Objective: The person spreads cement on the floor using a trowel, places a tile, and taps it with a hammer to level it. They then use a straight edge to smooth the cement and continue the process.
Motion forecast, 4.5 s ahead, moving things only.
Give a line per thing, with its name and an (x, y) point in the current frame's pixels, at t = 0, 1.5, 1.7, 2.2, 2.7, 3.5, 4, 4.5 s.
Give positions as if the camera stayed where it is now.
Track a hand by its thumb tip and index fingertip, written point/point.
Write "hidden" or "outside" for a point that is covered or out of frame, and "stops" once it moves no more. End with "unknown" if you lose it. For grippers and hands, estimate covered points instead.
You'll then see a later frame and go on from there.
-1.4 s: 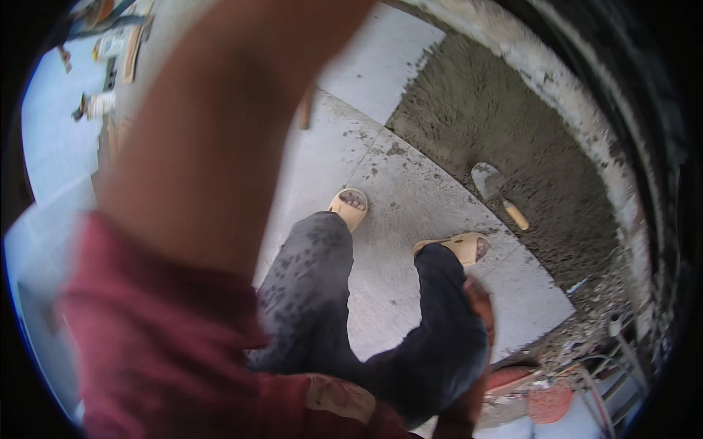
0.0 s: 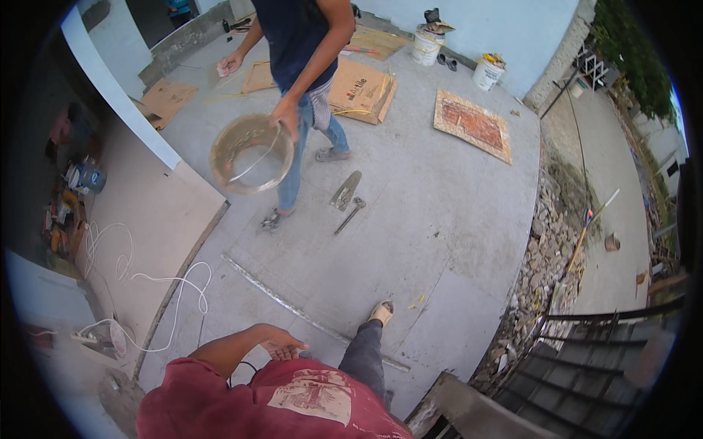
left hand: (308, 345)/(294, 358) (307, 113)/(293, 131) (295, 98)/(289, 115) (253, 77)/(257, 84) (216, 71)/(219, 77) (208, 38)/(211, 41) (213, 27)/(210, 34) (211, 4)/(209, 3)
right hand: (379, 404)/(380, 408) (353, 76)/(353, 76) (306, 47)/(308, 51) (309, 75)/(315, 78) (259, 38)/(261, 44) (252, 34)/(257, 36) (241, 24)/(242, 28) (245, 21)/(248, 23)

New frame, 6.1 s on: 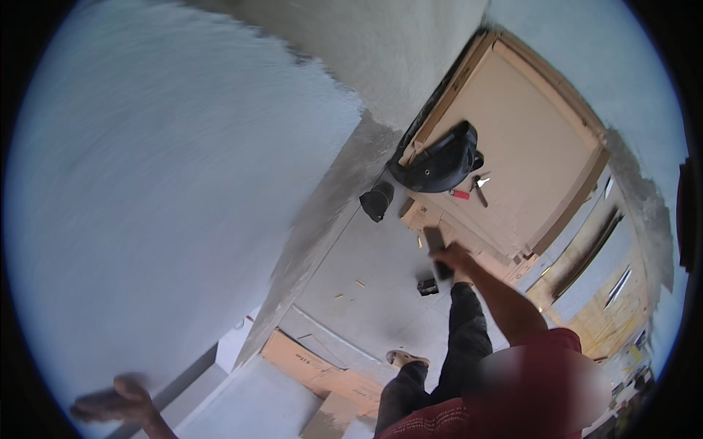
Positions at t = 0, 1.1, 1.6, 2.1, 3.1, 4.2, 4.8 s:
smartphone: (437, 251) (308, 423) (302, 430) (298, 430) (304, 429) (260, 353) (259, 303)
left hand: (109, 370)/(74, 399) outside/(292, 437) outside outside outside (256, 382)/(254, 370) (262, 332)/(262, 323)
right hand: (434, 255)/(448, 252) outside outside outside outside/(312, 436) (268, 351)/(280, 340) (326, 329)/(343, 328)

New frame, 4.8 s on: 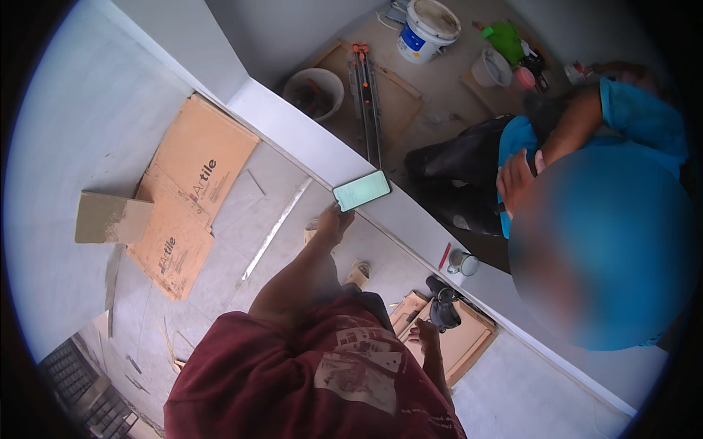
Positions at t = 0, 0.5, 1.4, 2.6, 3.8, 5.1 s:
left hand: (338, 205)/(344, 200) (321, 250)/(322, 247) (305, 337)/(306, 354) (252, 383)/(265, 380) (164, 388)/(169, 387) (126, 392)/(129, 392)
right hand: (416, 319)/(412, 326) (401, 328)/(395, 329) (394, 282)/(392, 288) (198, 313)/(204, 303) (135, 331)/(138, 321) (83, 338)/(85, 335)

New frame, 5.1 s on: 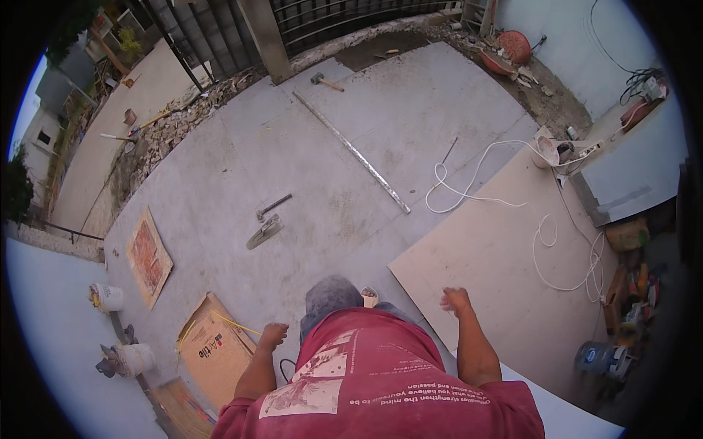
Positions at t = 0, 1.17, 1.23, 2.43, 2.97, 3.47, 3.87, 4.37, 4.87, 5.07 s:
wooden-handled trowel: (384, 54) (384, 54) (384, 54) (394, 61) (386, 58) (377, 49) (376, 46) (368, 93) (356, 101) (363, 90)
long metal straight edge: (354, 150) (354, 150) (354, 150) (354, 150) (325, 167) (361, 106) (364, 97) (362, 94) (366, 101) (368, 98)
left hand: (288, 327)/(286, 329) (373, 119)/(369, 125) (371, 121)/(368, 127) (379, 135)/(373, 144) (342, 173)/(336, 177) (390, 104)/(385, 106) (380, 100)/(377, 101) (387, 111)/(382, 112) (396, 124)/(394, 125) (394, 123)/(393, 123)
right hand: (443, 289)/(443, 292) (480, 115)/(480, 120) (479, 96)/(479, 101) (409, 60)/(406, 59) (404, 60)/(400, 56) (392, 51)/(394, 49) (390, 49)/(388, 48) (368, 82)/(365, 82) (362, 86)/(359, 88) (369, 78)/(366, 78)

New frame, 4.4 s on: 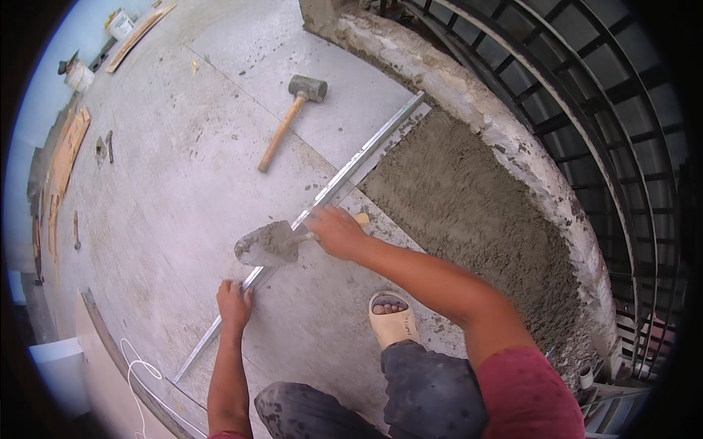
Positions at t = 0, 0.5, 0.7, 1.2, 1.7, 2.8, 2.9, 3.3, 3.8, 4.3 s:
wooden-handled trowel: (286, 239) (298, 209) (331, 222) (359, 212) (319, 212) (424, 311) (442, 324) (336, 239) (362, 247) (431, 291)
long metal straight edge: (298, 223) (291, 240) (294, 249) (298, 251) (305, 248) (411, 332) (429, 339) (345, 267) (366, 282) (420, 340)
left hand: (247, 293)/(239, 282) (235, 310)/(231, 308) (241, 307)/(238, 305) (236, 306)/(235, 307) (231, 317)/(231, 317) (300, 385)/(299, 384) (309, 395)/(308, 393) (254, 354)/(254, 356) (275, 359)/(274, 359) (326, 388)/(325, 387)
right hand: (317, 234)/(309, 224) (324, 216)/(323, 208) (354, 233)/(354, 221) (382, 223)/(375, 209) (356, 191)/(351, 190) (448, 291)/(444, 289) (459, 303)/(456, 302) (371, 220)/(368, 220) (398, 231)/(394, 229) (462, 287)/(460, 282)

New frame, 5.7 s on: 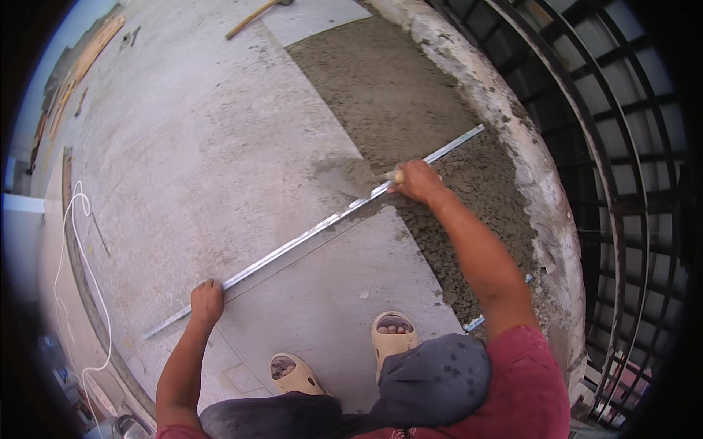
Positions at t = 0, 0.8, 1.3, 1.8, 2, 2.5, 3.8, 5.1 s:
wooden-handled trowel: (362, 178) (342, 173) (408, 218) (494, 265) (492, 254) (479, 247) (501, 205) (343, 125)
long metal straight edge: (326, 223) (324, 204) (310, 192) (306, 191) (304, 190) (306, 189) (309, 189) (306, 172)
left hand: (219, 292)/(217, 291) (210, 295)/(206, 293) (208, 270)/(205, 267) (205, 270)/(201, 269) (205, 269)/(201, 270) (205, 270)/(201, 269) (206, 271)/(202, 271) (202, 252)/(197, 248)
right hand: (390, 191)/(402, 178) (379, 178)/(385, 169) (404, 242)/(409, 235) (473, 280)/(476, 283) (474, 268)/(474, 268) (474, 252)/(473, 254) (494, 205)/(489, 209) (370, 142)/(372, 135)

